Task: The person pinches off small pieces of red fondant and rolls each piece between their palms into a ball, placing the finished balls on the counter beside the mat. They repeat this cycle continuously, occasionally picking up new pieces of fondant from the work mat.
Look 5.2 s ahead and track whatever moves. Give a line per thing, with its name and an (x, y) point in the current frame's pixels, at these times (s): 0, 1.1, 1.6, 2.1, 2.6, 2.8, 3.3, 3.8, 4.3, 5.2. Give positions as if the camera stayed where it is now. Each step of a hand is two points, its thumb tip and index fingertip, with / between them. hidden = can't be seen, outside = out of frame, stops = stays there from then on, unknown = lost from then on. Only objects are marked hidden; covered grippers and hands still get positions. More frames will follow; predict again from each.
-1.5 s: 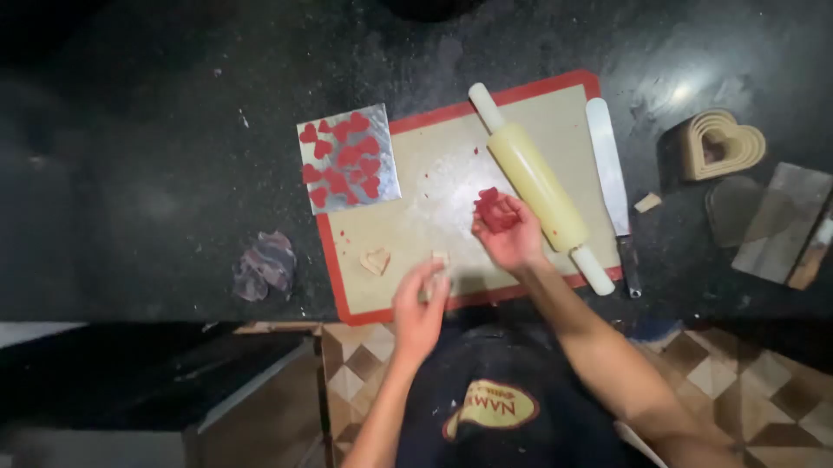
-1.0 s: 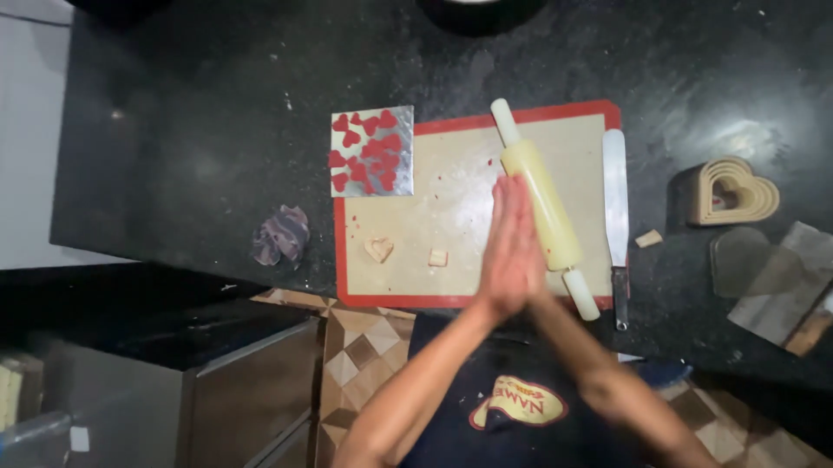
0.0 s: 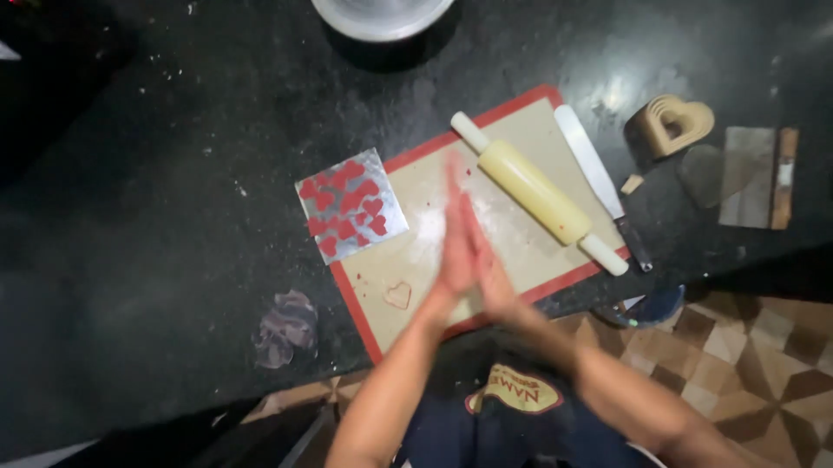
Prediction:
red fondant piece: hidden (464, 270) (463, 244) (470, 247) (468, 253) (473, 245) (471, 248) (488, 223) (496, 216) (495, 222)
left hand: (519, 250)/(508, 182) (439, 231)/(419, 160) (466, 260)/(461, 230) (471, 261)/(471, 238) (473, 261)/(472, 244) (470, 257)/(472, 242) (469, 253)/(472, 239) (433, 218)/(450, 220) (416, 205)/(433, 206) (436, 206)/(454, 185)
right hand: (506, 225)/(489, 185) (496, 239)/(469, 194) (479, 246)/(457, 224) (478, 260)/(472, 234) (480, 253)/(475, 239) (475, 251)/(473, 235) (475, 250)/(475, 236) (499, 212)/(481, 213) (507, 205)/(497, 207) (467, 233)/(457, 176)

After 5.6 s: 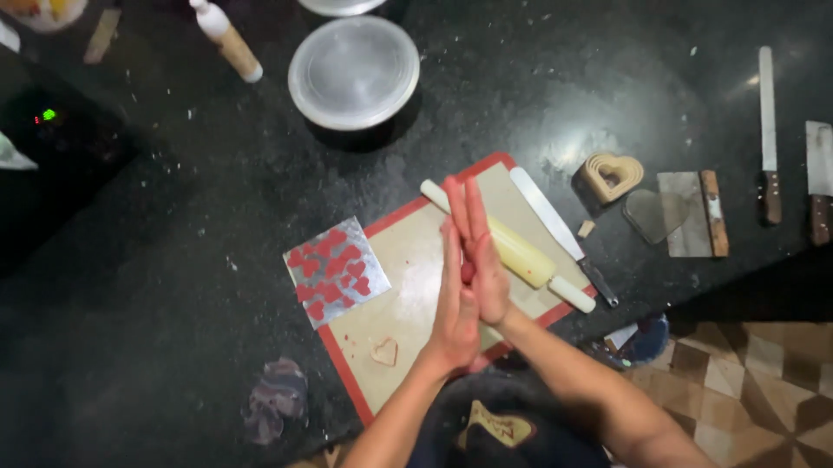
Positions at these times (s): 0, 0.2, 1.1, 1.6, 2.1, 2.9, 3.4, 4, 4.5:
red fondant piece: (467, 272) (455, 275) (447, 255) (462, 256) (476, 256) (477, 269) (461, 263) (447, 258) (449, 265)
left hand: (453, 266)/(429, 217) (445, 272)/(420, 208) (425, 238)/(436, 221) (434, 259)/(433, 241) (463, 275)/(458, 255) (471, 278)/(472, 256) (464, 256)/(463, 241) (424, 236)/(442, 242) (426, 279)/(444, 222)
right hand: (474, 264)/(451, 209) (466, 277)/(442, 214) (444, 262)/(447, 234) (482, 245)/(471, 245) (491, 252)/(482, 236) (481, 264)/(471, 253) (497, 254)/(489, 254) (471, 260)/(462, 257) (483, 236)/(441, 202)

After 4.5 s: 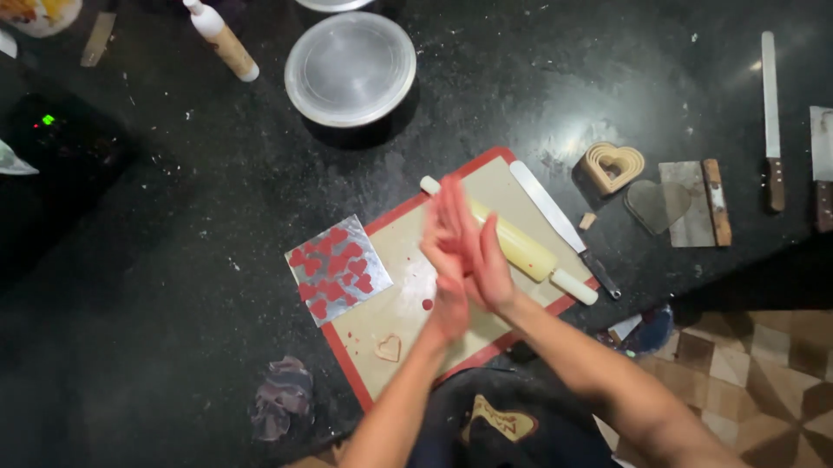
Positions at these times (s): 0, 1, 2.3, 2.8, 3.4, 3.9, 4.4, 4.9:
red fondant piece: (450, 267) (452, 282) (488, 301) stops
red fondant piece: hidden hidden (418, 286) hidden hidden (448, 292) stops
left hand: (425, 281)/(444, 227) (392, 295)/(422, 213) (427, 281)/(431, 277) (480, 342)/(458, 301) (421, 326)/(407, 271) (418, 269)/(417, 262) (440, 297)/(439, 284) (449, 301)/(445, 285)
right hand: (482, 240)/(441, 209) (503, 276)/(476, 161) (474, 299)/(472, 294) (473, 301)/(440, 310) (415, 281)/(395, 265) (445, 303)/(437, 285) (451, 297)/(444, 283) (471, 269)/(471, 260)

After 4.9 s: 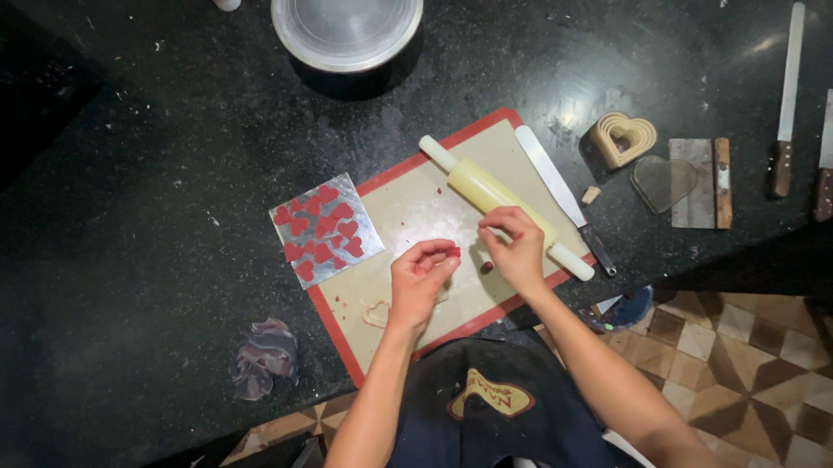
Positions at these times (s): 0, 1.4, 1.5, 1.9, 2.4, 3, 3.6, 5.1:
red fondant piece: (453, 252) (444, 275) (444, 275) (445, 275) (461, 270) (490, 244) stops
left hand: (454, 262)/(451, 244) (394, 241)/(404, 170) (406, 237)/(405, 170) (405, 250)/(406, 164) (418, 253)/(423, 168) (479, 279)/(473, 262) (481, 283)/(479, 273) (357, 241)/(394, 212)
right hand: (479, 229)/(479, 219) (492, 252)/(477, 173) (495, 254)/(479, 167) (497, 255)/(490, 168) (524, 237)/(516, 140) (489, 249)/(492, 236) (486, 279)/(481, 270) (440, 323)/(419, 259)

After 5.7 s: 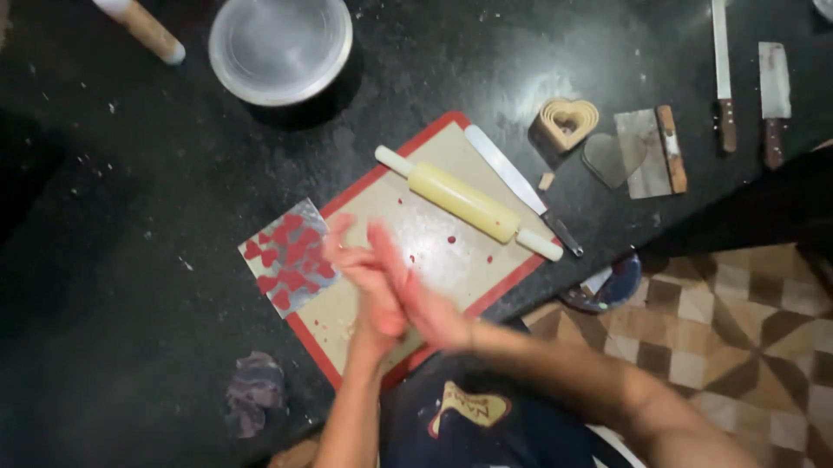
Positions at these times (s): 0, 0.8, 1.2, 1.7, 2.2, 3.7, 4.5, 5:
red fondant piece: hidden (413, 277) (412, 279) (418, 266) (427, 261) (460, 250) (455, 272) hidden
left hand: (398, 283)/(361, 238) (371, 304)/(385, 206) (347, 278)/(386, 207) (345, 260)/(389, 206) (380, 262)/(413, 207) (418, 285)/(412, 278) (436, 266)/(443, 263) (356, 257)/(367, 256)
right hand: (413, 269)/(378, 235) (476, 242)/(453, 145) (456, 249)/(426, 166) (471, 207)/(433, 139) (464, 187)/(430, 133) (464, 258)/(465, 246) (460, 269)/(456, 257) (401, 265)/(384, 235)

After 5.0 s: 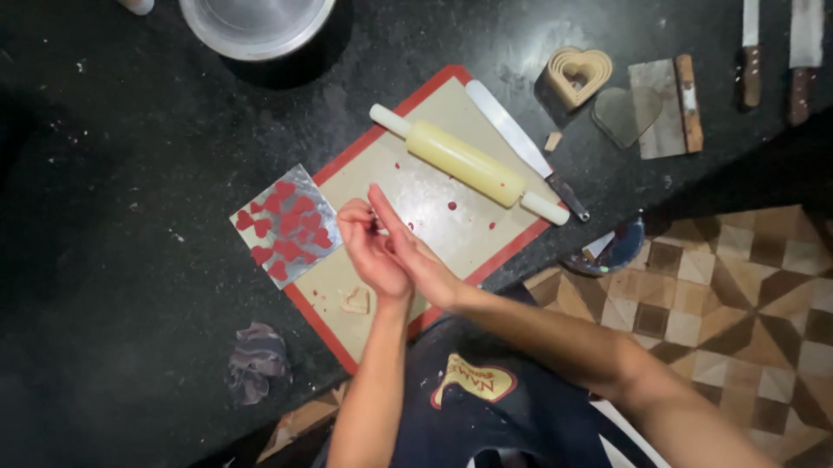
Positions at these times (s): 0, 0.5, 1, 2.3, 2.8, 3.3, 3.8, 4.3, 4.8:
red fondant piece: hidden hidden hidden (408, 256) (406, 248) (443, 228) (460, 219) (459, 205) (459, 205)
red fondant piece: (367, 255) (367, 255) (367, 255) (367, 255) (367, 255) (383, 255) (391, 254) (413, 264) (440, 271)
left hand: (347, 220)/(359, 219) (290, 245)/(308, 183) (361, 266)/(346, 178) (360, 258)/(359, 152) (352, 240)/(365, 146) (365, 188)/(369, 163) (401, 264)/(390, 247) (414, 272)/(411, 259) (439, 278)/(437, 259)
right hand: (394, 231)/(377, 197) (384, 342)/(334, 262) (387, 243)/(357, 188) (441, 229)/(430, 131) (466, 190)/(437, 106) (434, 249)/(421, 256) (450, 229)/(468, 220) (457, 257)/(457, 246) (452, 268)/(442, 264)

